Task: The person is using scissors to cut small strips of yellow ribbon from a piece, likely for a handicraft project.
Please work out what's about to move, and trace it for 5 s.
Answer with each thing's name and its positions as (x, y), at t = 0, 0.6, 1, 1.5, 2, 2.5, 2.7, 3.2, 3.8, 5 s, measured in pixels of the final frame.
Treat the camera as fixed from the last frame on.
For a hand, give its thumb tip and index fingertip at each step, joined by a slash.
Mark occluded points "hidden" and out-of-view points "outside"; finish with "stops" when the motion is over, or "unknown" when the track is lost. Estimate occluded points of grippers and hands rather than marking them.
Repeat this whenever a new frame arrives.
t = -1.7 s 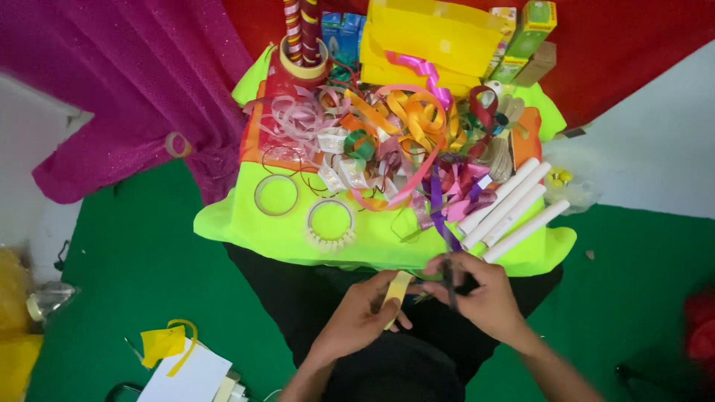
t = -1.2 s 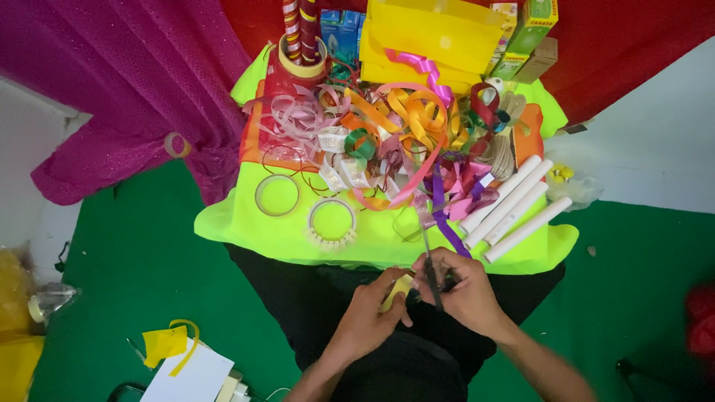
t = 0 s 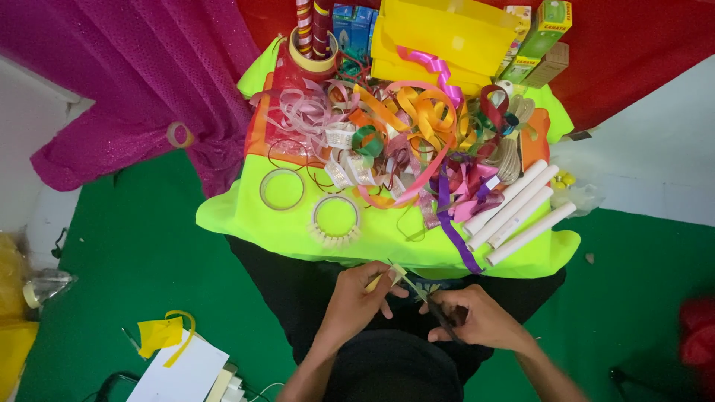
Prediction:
yellow masking tape roll: (380, 280) (379, 280) (375, 281) (362, 272) (346, 266) (344, 269) (327, 269) (229, 275) (234, 276) (237, 273)
black-handled scissors: (428, 300) (427, 299) (429, 296) (427, 303) (436, 296) (412, 250) (402, 248) (333, 237) (327, 243) (328, 187)
left hand: (394, 275)/(401, 278) (393, 276)/(400, 279) (390, 277)/(395, 283) (383, 280)/(377, 263) (368, 267)/(360, 252) (366, 268)/(358, 253) (345, 266)/(342, 251) (214, 260)/(217, 254) (219, 261)/(225, 255) (228, 263)/(230, 251)
right hand: (430, 341)/(425, 316) (427, 337)/(428, 319) (430, 333)/(430, 313) (436, 330)/(436, 305) (423, 310)/(423, 289) (384, 273)/(386, 250) (389, 263)/(383, 238) (372, 221)/(344, 219) (360, 222)/(333, 221) (346, 214)/(348, 200)

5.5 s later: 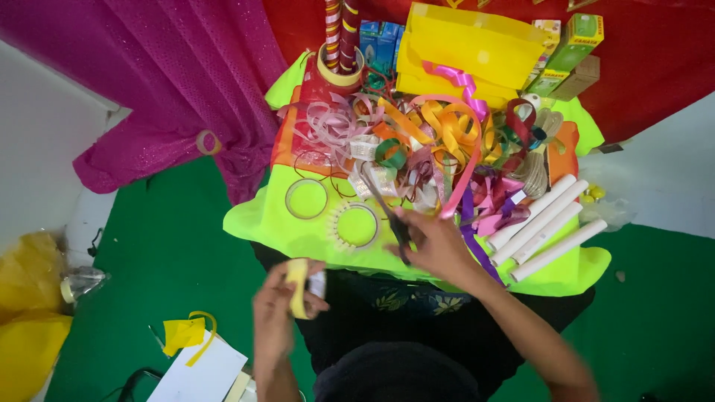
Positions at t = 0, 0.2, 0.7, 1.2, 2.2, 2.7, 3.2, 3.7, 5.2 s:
yellow masking tape roll: (304, 288) (366, 301) (414, 313) (412, 309) (400, 300) (399, 300) (398, 300) (396, 302) (374, 282)
black-handled scissors: (391, 218) (434, 270) (442, 286) (453, 284) (448, 320) (447, 320) (446, 319) (447, 319) (475, 285)
left hand: (293, 285)/(303, 261) (361, 303)/(374, 274) (417, 326)/(430, 289) (417, 318)/(430, 303) (410, 297)/(421, 303) (410, 298)/(421, 302) (409, 298)/(420, 301) (408, 301)/(418, 305) (397, 288)/(393, 275)
right hand: (389, 249)/(397, 225) (418, 292)/(419, 269) (431, 300)/(431, 279) (432, 308)/(432, 288) (453, 361)/(441, 324) (450, 359)/(440, 324) (451, 356)/(439, 326) (450, 353)/(440, 325) (443, 306)/(448, 281)

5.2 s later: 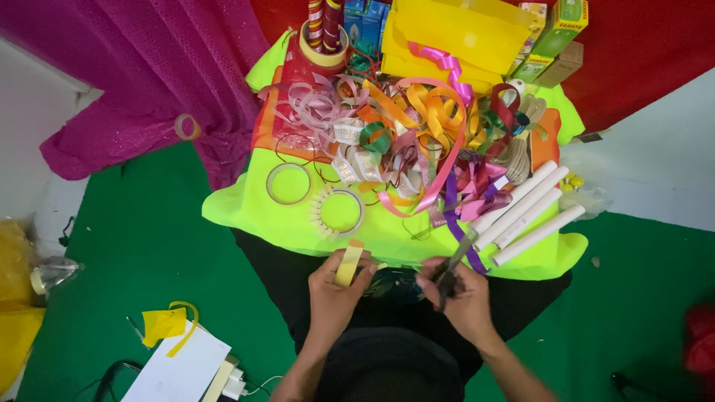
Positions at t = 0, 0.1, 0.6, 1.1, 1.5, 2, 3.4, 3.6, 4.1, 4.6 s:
yellow masking tape roll: (350, 265) (352, 267) (329, 267) (242, 263) (249, 261) (347, 283) (387, 285) (388, 286) (383, 289) (362, 267)
black-handled scissors: (451, 265) (439, 259) (404, 248) (326, 216) (328, 217) (415, 284) (433, 300) stops
left hand: (373, 270)/(369, 257) (377, 272)/(372, 258) (349, 266)/(346, 252) (246, 255)/(250, 245) (255, 255)/(259, 243) (345, 284)/(361, 257) (388, 275)/(404, 280) (386, 276)/(404, 276) (383, 277)/(401, 282) (386, 278)/(385, 261)
right hand: (420, 286)/(425, 261) (406, 277)/(411, 250) (381, 264)/(380, 238) (346, 232)/(334, 217) (349, 231)/(335, 219) (421, 326)/(408, 292) (435, 339)/(430, 315) (434, 340)/(430, 316) (432, 330)/(431, 311) (439, 326)/(436, 293)

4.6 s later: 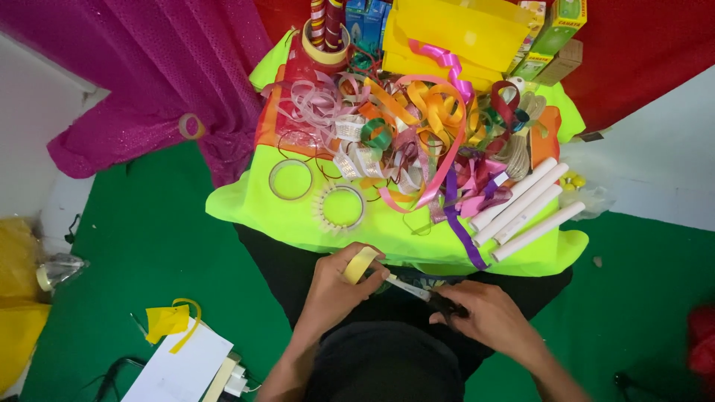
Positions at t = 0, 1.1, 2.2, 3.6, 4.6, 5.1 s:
yellow masking tape roll: (360, 265) (345, 266) (234, 267) (410, 284) (395, 274) (393, 276)
black-handled scissors: (427, 296) (422, 245) (324, 225) (438, 266) (438, 301) (436, 301)
left hand: (384, 276)/(383, 259) (361, 261)/(366, 254) (204, 257)/(237, 243) (415, 299)/(427, 263) (407, 273)/(413, 282) (406, 275)/(412, 285)
right hand: (436, 324)/(433, 292) (389, 270)/(393, 242) (359, 224)/(336, 217) (425, 281)/(427, 265) (437, 341)/(428, 306) (433, 337)/(427, 309)

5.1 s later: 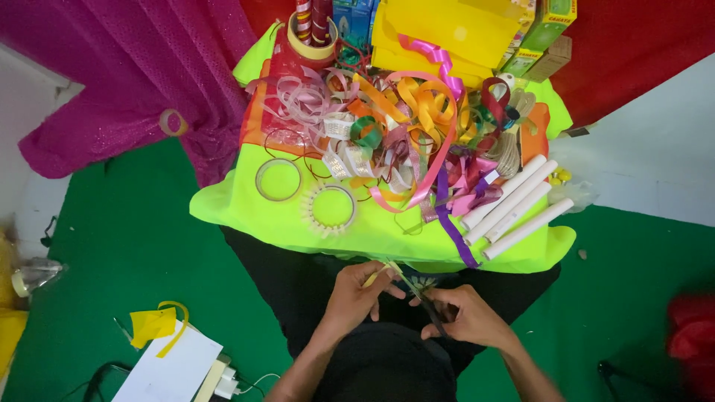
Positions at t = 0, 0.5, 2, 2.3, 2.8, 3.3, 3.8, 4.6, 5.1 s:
yellow masking tape roll: (378, 275) (377, 275) (351, 262) (350, 267) (323, 267) (224, 263) (230, 262) (402, 283) (397, 272)
black-handled scissors: (422, 298) (422, 298) (413, 311) (437, 263) (406, 251) (323, 219) (320, 225) (438, 262) (438, 269)
left hand: (391, 273)/(397, 283) (390, 273)/(397, 278) (375, 269)/(369, 252) (372, 271)/(363, 256) (340, 269)/(337, 256) (212, 259)/(217, 246) (218, 255)/(226, 244) (402, 294)/(417, 267) (404, 288)/(421, 262)
right hand: (419, 335)/(413, 307) (420, 333)/(413, 309) (425, 343)/(427, 312) (403, 283)/(408, 255) (386, 267)/(382, 240) (358, 219)/(333, 216) (357, 220)/(330, 217) (418, 279)/(421, 249) (420, 277)/(421, 259)

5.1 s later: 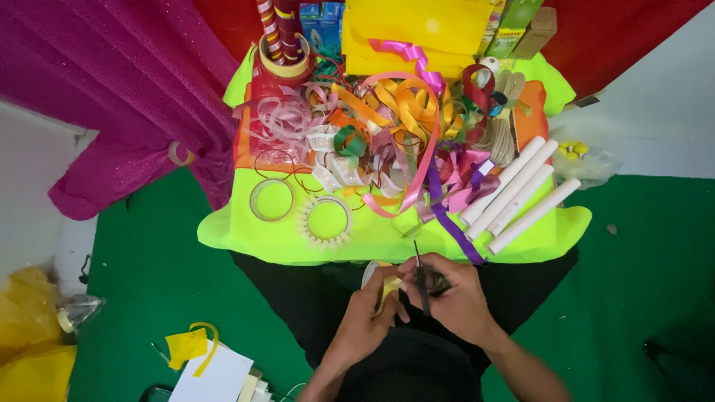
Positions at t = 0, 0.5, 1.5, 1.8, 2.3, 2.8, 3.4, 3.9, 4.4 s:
yellow masking tape roll: (382, 285) (378, 286) (369, 288) (368, 289) (351, 281) (348, 276) (341, 282) (264, 274) (227, 290)
black-handled scissors: (421, 279) (428, 283) (423, 301) (425, 301) (425, 300) (423, 304) (431, 269) (357, 237) (318, 240)
left hand: (391, 301)/(406, 272) (384, 283)/(399, 288) (382, 283)/(395, 287) (381, 284)/(394, 289) (367, 277)/(378, 277) (374, 285)/(371, 266) (364, 281)/(358, 274) (268, 284)/(268, 268) (205, 288)/(218, 276)
right hand: (404, 289)/(403, 271) (412, 317)/(408, 279) (425, 340)/(412, 305) (423, 339)/(415, 310) (428, 336)/(426, 305) (436, 331)/(424, 296) (390, 291)/(395, 261) (377, 252)/(354, 231) (354, 230)/(322, 227)

